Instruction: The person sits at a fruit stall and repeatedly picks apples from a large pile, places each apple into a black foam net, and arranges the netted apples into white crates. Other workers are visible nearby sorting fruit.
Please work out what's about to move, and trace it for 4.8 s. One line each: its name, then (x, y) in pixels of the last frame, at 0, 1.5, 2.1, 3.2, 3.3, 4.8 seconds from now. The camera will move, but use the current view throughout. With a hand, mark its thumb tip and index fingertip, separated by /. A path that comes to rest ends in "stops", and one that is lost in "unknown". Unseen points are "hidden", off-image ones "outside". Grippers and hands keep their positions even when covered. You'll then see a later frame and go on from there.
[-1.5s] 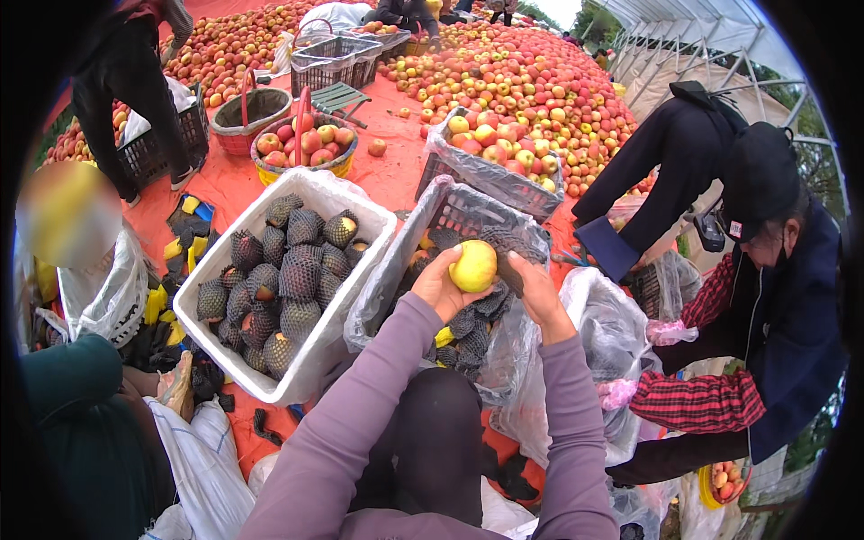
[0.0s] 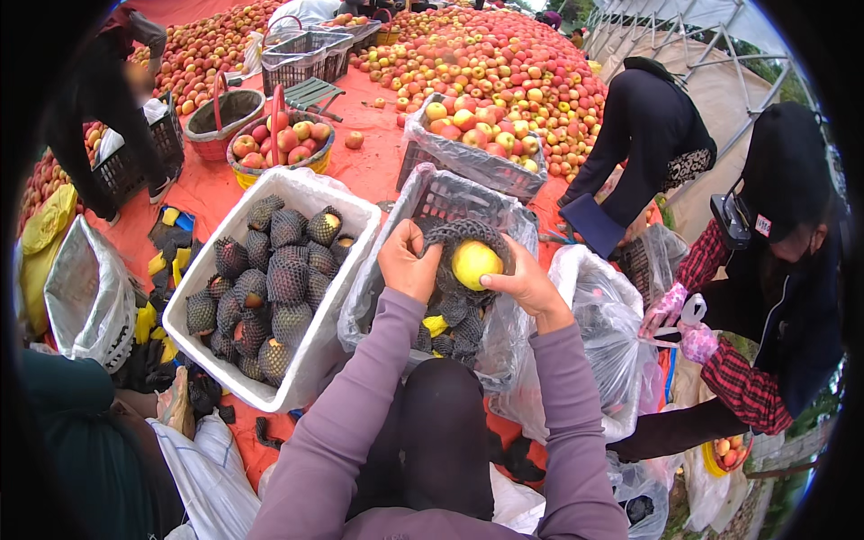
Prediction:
black foam net: (459, 238) (474, 254) (484, 250) (440, 252) (428, 251) hidden
left hand: (438, 244)/(416, 253) (464, 246)/(462, 239) (476, 264)/(460, 234) (411, 250)/(407, 235) (409, 249)/(404, 235) (461, 246)/(460, 247)
right hand: (480, 279)/(479, 233) (471, 269)/(475, 247) (503, 265)/(497, 254) (463, 277)/(461, 261) (459, 282)/(453, 266) (454, 320)/(454, 308)

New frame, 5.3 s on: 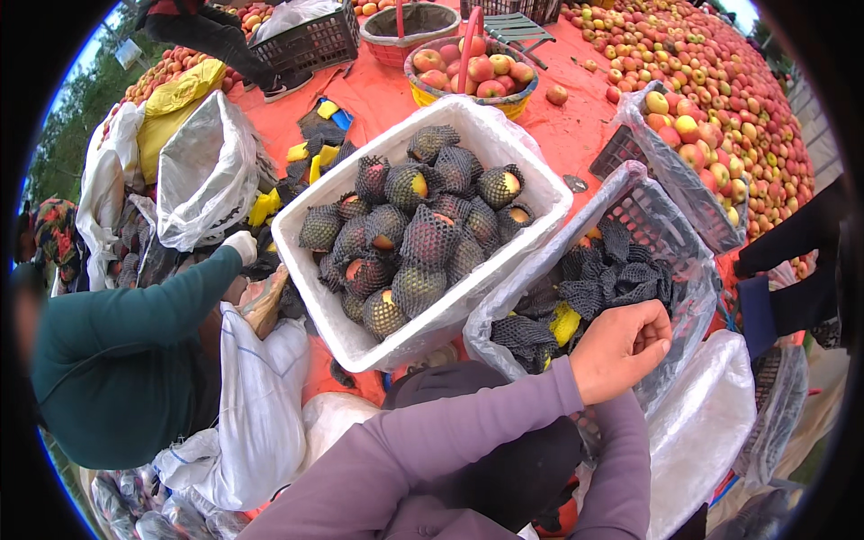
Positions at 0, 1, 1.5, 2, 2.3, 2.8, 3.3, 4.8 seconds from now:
large red-yellow apple: hidden (658, 406) (568, 412) (497, 308) (364, 274) (369, 289) stops
black foam net: hidden hidden (543, 359) (499, 299) (364, 280) (366, 296) stops
black foam net: hidden hidden hidden hidden hidden (612, 371) (636, 366) hidden
left hand: (661, 346)/(659, 341) (618, 290)/(630, 314) (537, 334)/(506, 337) (460, 278)/(481, 263) (365, 284)/(361, 246) (560, 337)/(560, 303) (653, 338)/(650, 337) (652, 319)/(651, 293)
right hand: (581, 337)/(587, 318) (653, 430)/(663, 355) (584, 433)/(594, 341) (535, 360)/(530, 344) (585, 366)/(590, 348) (619, 361)/(635, 352) (640, 366)/(646, 346) (572, 362)/(573, 357)

